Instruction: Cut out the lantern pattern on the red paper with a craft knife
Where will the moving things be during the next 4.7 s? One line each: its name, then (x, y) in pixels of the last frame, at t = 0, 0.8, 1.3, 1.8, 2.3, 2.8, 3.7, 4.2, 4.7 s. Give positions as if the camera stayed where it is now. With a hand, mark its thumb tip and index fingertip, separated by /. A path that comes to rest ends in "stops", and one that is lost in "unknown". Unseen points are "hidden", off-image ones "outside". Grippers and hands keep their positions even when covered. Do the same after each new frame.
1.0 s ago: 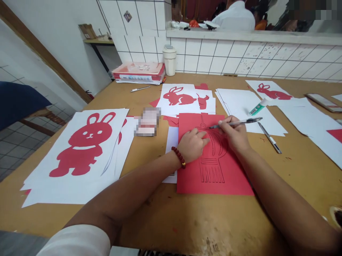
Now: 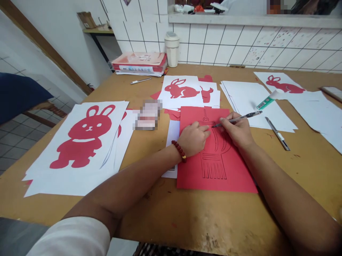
right hand: (218, 119)/(224, 125) (219, 120)/(225, 125) (220, 121)/(226, 126) (220, 122)/(226, 126) (221, 123)/(226, 127) (220, 124)/(226, 127) stops

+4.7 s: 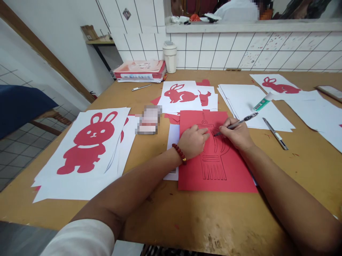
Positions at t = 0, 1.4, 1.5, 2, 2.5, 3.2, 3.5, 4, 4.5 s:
black and clear pen-style craft tool: (236, 124) (238, 131) (238, 131) (238, 132) stops
right hand: (219, 128)/(225, 131) (220, 129)/(225, 135) (220, 128)/(226, 135) (221, 129)/(226, 136) (221, 130)/(227, 136) stops

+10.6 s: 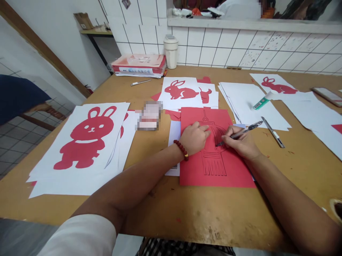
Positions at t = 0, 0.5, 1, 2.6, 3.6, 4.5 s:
black and clear pen-style craft tool: (239, 134) (239, 134) (240, 134) (243, 131) hidden (256, 128)
left hand: (204, 136)/(206, 136) (204, 136)/(206, 136) (204, 136)/(207, 136) (192, 137)/(192, 129) stops
right hand: (220, 138)/(228, 141) (218, 140)/(227, 142) (221, 136)/(230, 140) (229, 124)/(228, 134) unknown

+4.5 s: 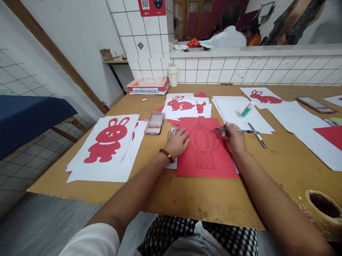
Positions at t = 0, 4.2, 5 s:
black and clear pen-style craft tool: (237, 131) (245, 128) (224, 121)
left hand: (188, 140)/(189, 134) (212, 139)/(209, 141) (198, 144)/(195, 140)
right hand: (226, 122)/(223, 128) (231, 120)/(228, 131) (213, 115)/(215, 125)

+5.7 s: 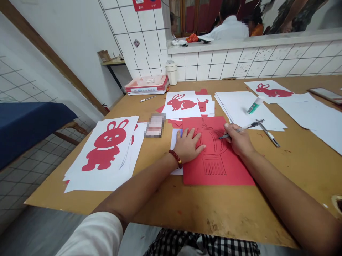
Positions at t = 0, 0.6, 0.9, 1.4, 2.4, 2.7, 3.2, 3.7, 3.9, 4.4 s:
black and clear pen-style craft tool: (242, 129) (240, 132) (238, 132) (236, 132) stops
right hand: (224, 124)/(227, 136) (222, 124)/(227, 135) (222, 124)/(228, 136) (220, 126)/(226, 139) (219, 126)/(228, 139) (218, 127)/(228, 140) (218, 127)/(227, 140) (217, 128)/(229, 141) stops

